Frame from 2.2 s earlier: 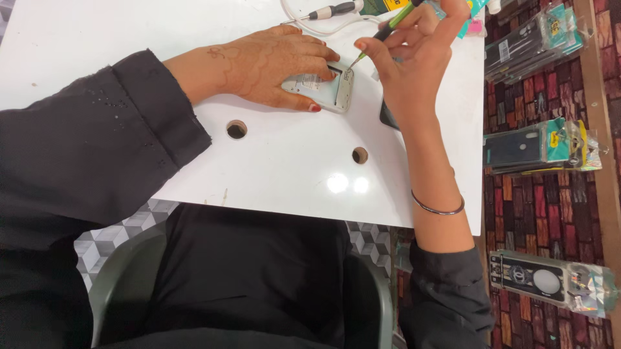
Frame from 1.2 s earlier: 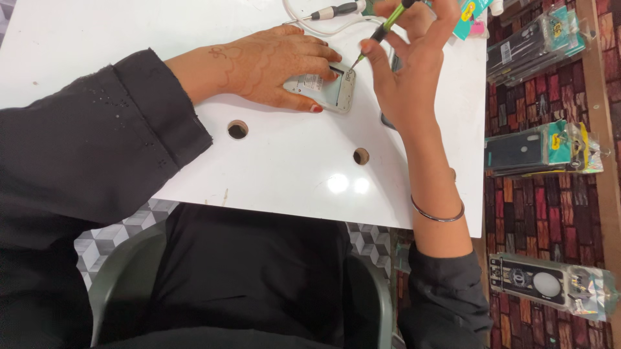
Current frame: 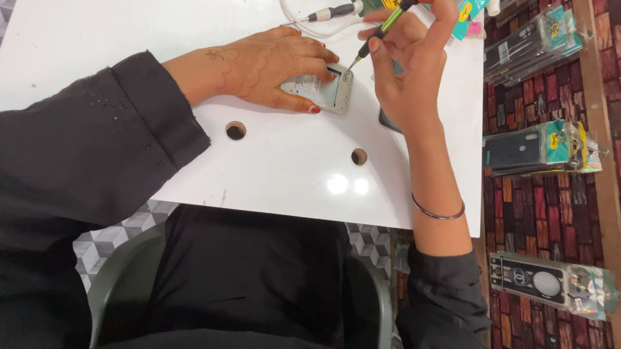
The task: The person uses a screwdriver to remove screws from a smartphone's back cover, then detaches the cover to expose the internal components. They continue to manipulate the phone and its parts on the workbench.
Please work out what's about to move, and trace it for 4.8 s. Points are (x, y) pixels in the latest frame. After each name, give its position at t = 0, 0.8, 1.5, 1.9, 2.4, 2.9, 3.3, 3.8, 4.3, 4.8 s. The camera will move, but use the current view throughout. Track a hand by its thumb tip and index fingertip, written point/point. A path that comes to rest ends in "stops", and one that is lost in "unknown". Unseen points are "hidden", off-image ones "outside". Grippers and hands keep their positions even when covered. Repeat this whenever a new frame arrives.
green and black screwdriver: (383, 29) (381, 31) (390, 35) (390, 33) (391, 34) (441, 46) (420, 90) (416, 93) (390, 76) (367, 80)
right hand: (376, 42)/outside (369, 39)/(409, 9) (378, 33)/(426, 9) (381, 26)/(430, 4) (381, 28)/(429, 14) (426, 50)/(434, 21) (402, 110)/(412, 102) (405, 107)/(413, 104) (373, 81)/(379, 82) (356, 84)/(359, 79)

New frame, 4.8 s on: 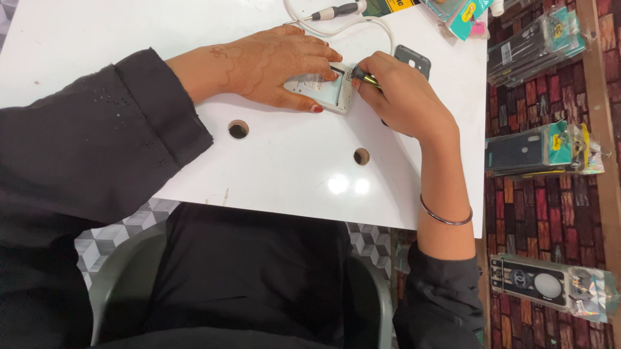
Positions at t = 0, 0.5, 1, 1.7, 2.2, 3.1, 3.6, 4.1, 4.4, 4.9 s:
green and black screwdriver: (370, 80) (373, 78) (371, 79) (374, 76) (403, 41) (393, 41) (394, 42) (386, 37) (393, 33) (382, 32)
left hand: (317, 111)/(330, 79) (317, 112)/(329, 79) (318, 112)/(329, 79) (317, 112)/(329, 79) (317, 113)/(330, 84) (318, 114)/(325, 85) (317, 113)/(325, 85) (317, 104)/(344, 80) stops
right hand: (359, 84)/(362, 78) (362, 80)/(366, 78) (358, 81)/(366, 75) (362, 79)/(368, 73) (380, 52)/(449, 1) (366, 52)/(426, 7) (365, 53)/(425, 9) (379, 50)/(419, 7) (385, 45)/(432, 0) (373, 44)/(414, 2)

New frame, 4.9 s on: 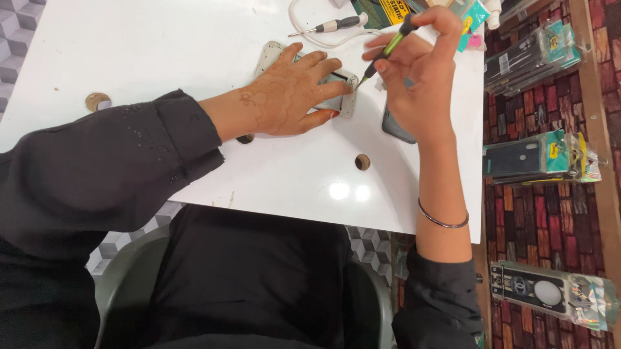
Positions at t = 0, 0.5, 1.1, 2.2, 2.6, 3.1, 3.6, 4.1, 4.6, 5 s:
green and black screwdriver: (386, 52) (384, 50) (387, 52) (384, 58) (390, 58) (387, 57) (392, 53) (419, 83) (408, 101) (393, 78)
left hand: (328, 118)/(346, 92) (329, 119)/(348, 90) (330, 118)/(349, 91) (332, 117)/(335, 76) (334, 117)/(337, 75) (332, 117)/(335, 75) (331, 119)/(338, 77) (331, 119)/(338, 75) (333, 120)/(341, 79) (333, 121)/(340, 82)
right hand: (377, 62)/(417, 27) (373, 60)/(411, 27) (363, 62)/(423, 24) (360, 68)/(419, 34) (372, 63)/(426, 35) (376, 59)/(421, 33) (384, 55)/(428, 21) (406, 107)/(409, 90) (406, 120)/(405, 112) (391, 96)/(390, 88)

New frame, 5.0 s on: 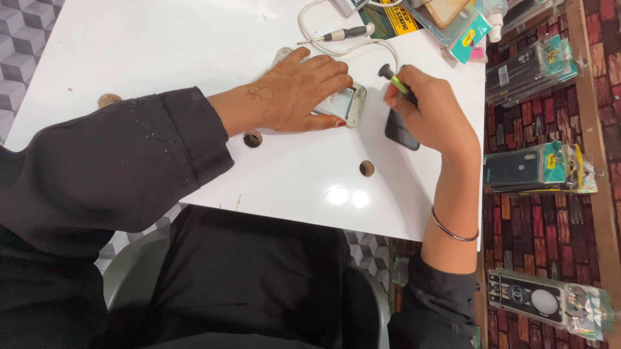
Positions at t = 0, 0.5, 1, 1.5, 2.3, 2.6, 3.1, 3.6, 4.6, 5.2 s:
green and black screwdriver: (398, 84) (376, 105) (375, 105) (376, 102) stops
right hand: (396, 101)/(395, 94) (366, 113)/(380, 89) (365, 113)/(378, 96) (364, 111)/(377, 94) (362, 109)/(371, 92) (362, 109)/(371, 92) (356, 106)/(368, 89) (359, 106)/(369, 89) (362, 110)/(366, 91) (362, 113)/(365, 101)

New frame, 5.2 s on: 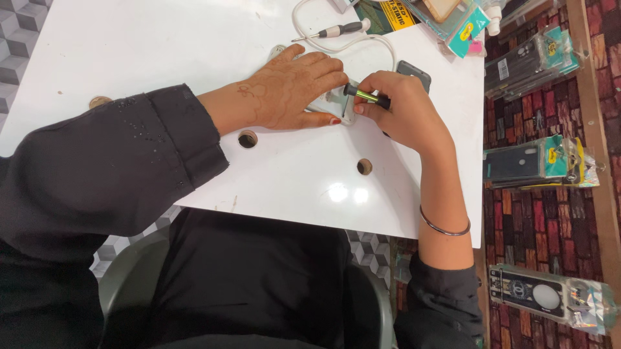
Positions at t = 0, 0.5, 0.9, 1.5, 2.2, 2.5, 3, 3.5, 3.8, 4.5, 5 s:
green and black screwdriver: (367, 96) (369, 94) (369, 95) (369, 93) (380, 79) (402, 72) (391, 63) (388, 65) (387, 64) (389, 70) (396, 75)
left hand: (333, 123)/(342, 84) (334, 124)/(342, 84) (334, 123)/(342, 83) (334, 122)/(342, 83) (333, 121)/(343, 83) (334, 122)/(347, 86) (335, 123)/(347, 95) stops
right hand: (358, 109)/(360, 98) (362, 106)/(361, 97) (358, 107)/(361, 100) (362, 109)/(362, 97) (375, 93)/(376, 59) (398, 88)/(434, 28) (369, 80)/(423, 26) (365, 80)/(418, 26) (364, 81)/(416, 28) (382, 73)/(425, 43) (394, 76)/(441, 48)

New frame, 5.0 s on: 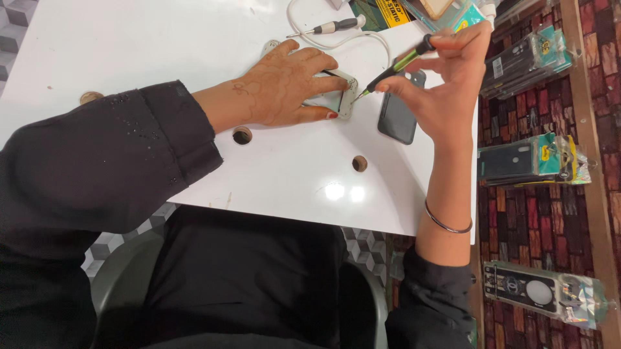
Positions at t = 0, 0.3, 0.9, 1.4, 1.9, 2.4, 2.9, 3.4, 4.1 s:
green and black screwdriver: (392, 71) (390, 71) (391, 67) (388, 65) (394, 66) (398, 63) (400, 59) (399, 55) (397, 55)
left hand: (330, 120)/(343, 91) (331, 119)/(342, 91) (329, 119)/(344, 92) (330, 120)/(342, 91) (300, 110)/(307, 59) (303, 112)/(313, 63) stops
right hand: (390, 72)/(438, 44) (389, 69)/(434, 48) (385, 72)/(438, 43) (383, 77)/(434, 45) (390, 73)/(440, 45) (387, 64)/(436, 39) (395, 59)/(439, 32) (396, 59)/(438, 34) (390, 63)/(433, 23)

